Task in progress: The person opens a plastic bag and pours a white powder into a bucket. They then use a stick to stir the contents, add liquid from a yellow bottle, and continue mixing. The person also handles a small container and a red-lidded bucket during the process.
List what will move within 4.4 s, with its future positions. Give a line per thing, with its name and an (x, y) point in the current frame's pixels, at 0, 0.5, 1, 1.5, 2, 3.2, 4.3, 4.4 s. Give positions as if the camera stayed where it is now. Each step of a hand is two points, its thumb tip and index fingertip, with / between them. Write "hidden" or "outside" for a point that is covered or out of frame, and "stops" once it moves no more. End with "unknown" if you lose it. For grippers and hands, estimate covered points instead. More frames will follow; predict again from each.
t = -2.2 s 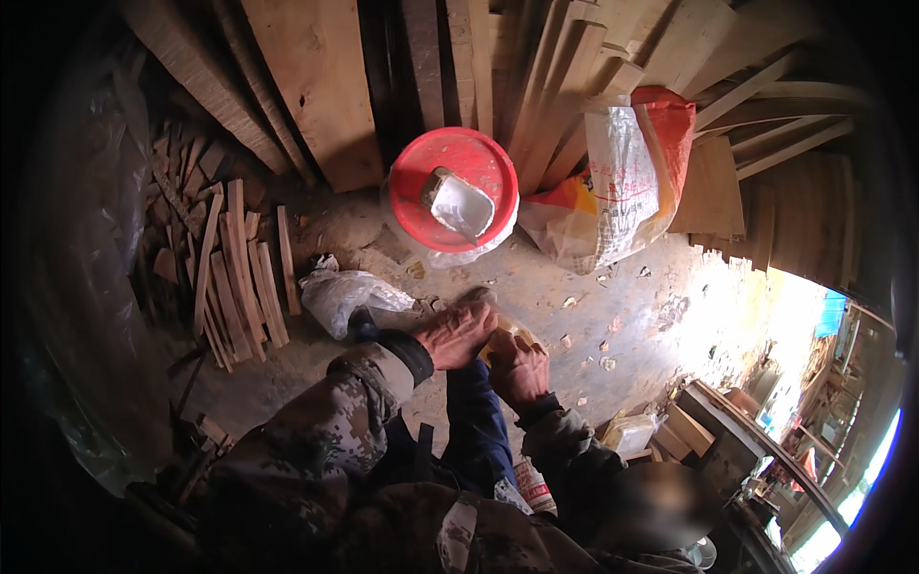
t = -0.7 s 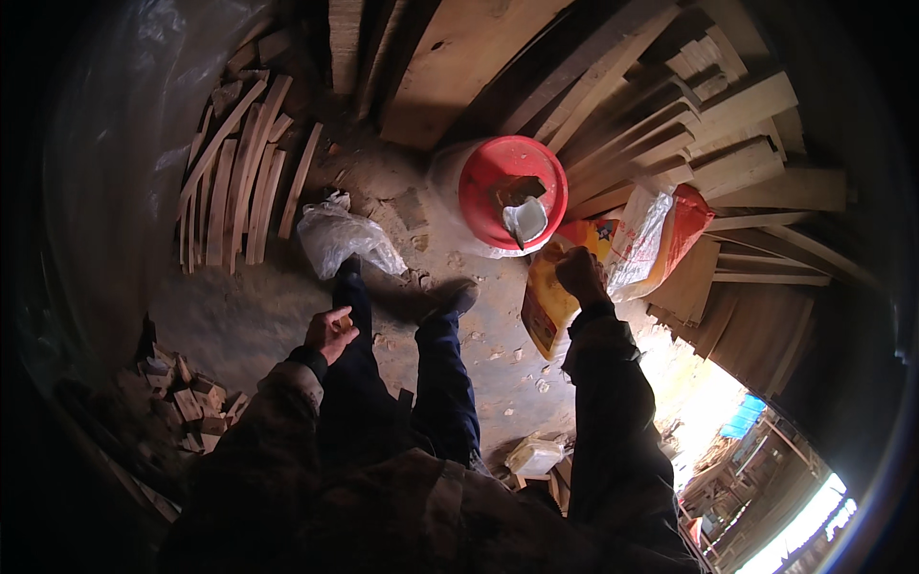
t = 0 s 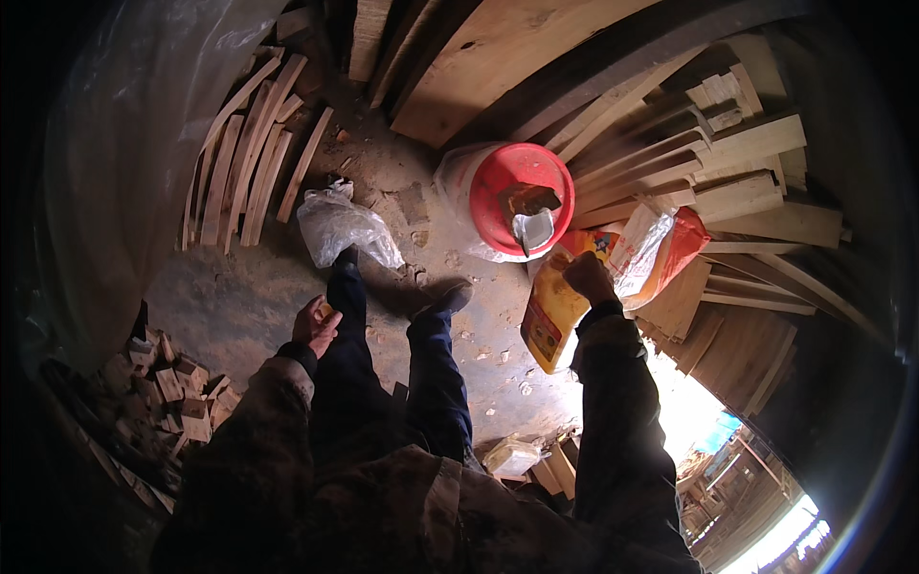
left hand: (339, 313)/(327, 296) (337, 306)/(330, 300) (338, 306)/(333, 301) (338, 303)/(337, 302) (342, 303)/(338, 298) (344, 305)/(339, 314) (350, 308)/(337, 293) (351, 309)/(338, 291)
right hand: (559, 262)/(575, 266) (568, 262)/(578, 267) (570, 260)/(580, 262) (576, 259)/(582, 262) (578, 259)/(585, 259) stops

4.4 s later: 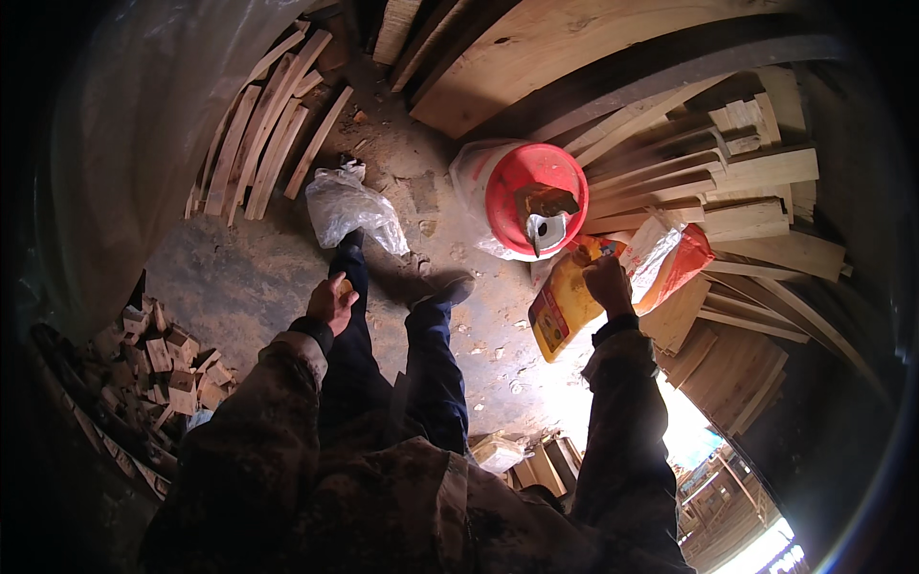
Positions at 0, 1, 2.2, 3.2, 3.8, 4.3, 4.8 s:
yellow plastic bottle: (564, 304) (547, 288) (470, 289) (438, 216) stops
cut-open plastic container of white glue: (546, 220) (546, 220) (546, 220) (544, 221) (562, 282) (633, 409) (596, 495)
small stirring stick: (537, 245) (537, 245) (537, 245) (537, 245) (576, 301) (634, 408) (610, 483)
left hand: (355, 293)/(344, 273) (422, 240)/(409, 221) (444, 285)/(456, 276) (525, 218)/(565, 196) (543, 296)/(567, 268) (602, 429)/(644, 410) (558, 511)/(599, 507)
right hand: (592, 268)/(592, 268) (571, 288)/(581, 275) (456, 304)/(477, 303) (491, 265)/(506, 265) (558, 309)/(563, 316) (611, 417)/(622, 413) (598, 511)/(605, 512)

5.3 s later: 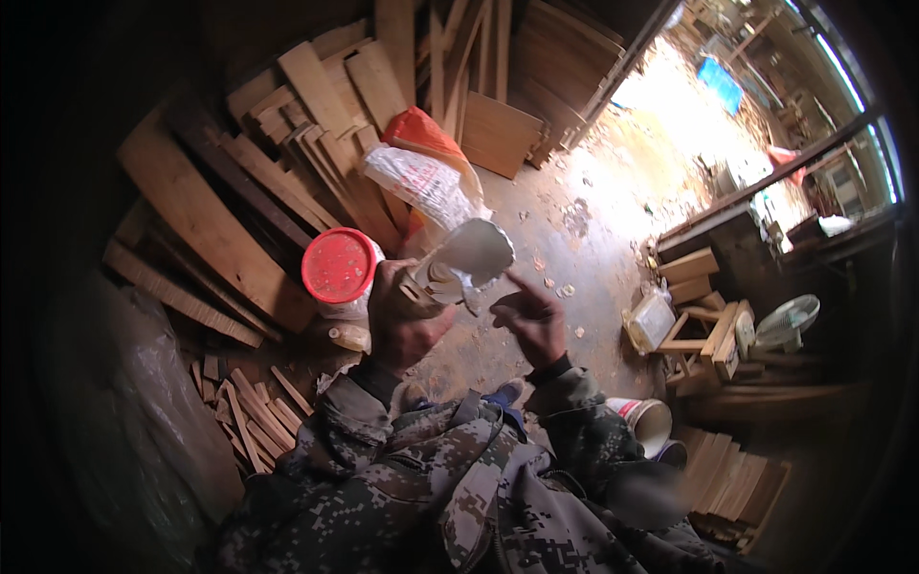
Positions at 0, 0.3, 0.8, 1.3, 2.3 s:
cut-open plastic container of white glue: (459, 264) (565, 265) (685, 257) (688, 169) (724, 115)
small stirring stick: (467, 291) (544, 287) (623, 287) (671, 187) (704, 133)
left hand: (449, 306)/(422, 266) (529, 297)/(519, 275) (651, 282)/(641, 253) (662, 195)/(662, 166) (707, 131)/(706, 113)
right hand: (494, 312)/(498, 277) (581, 333)/(579, 285) (624, 311)/(610, 275) (676, 202)/(678, 195) (707, 136)/(707, 137)

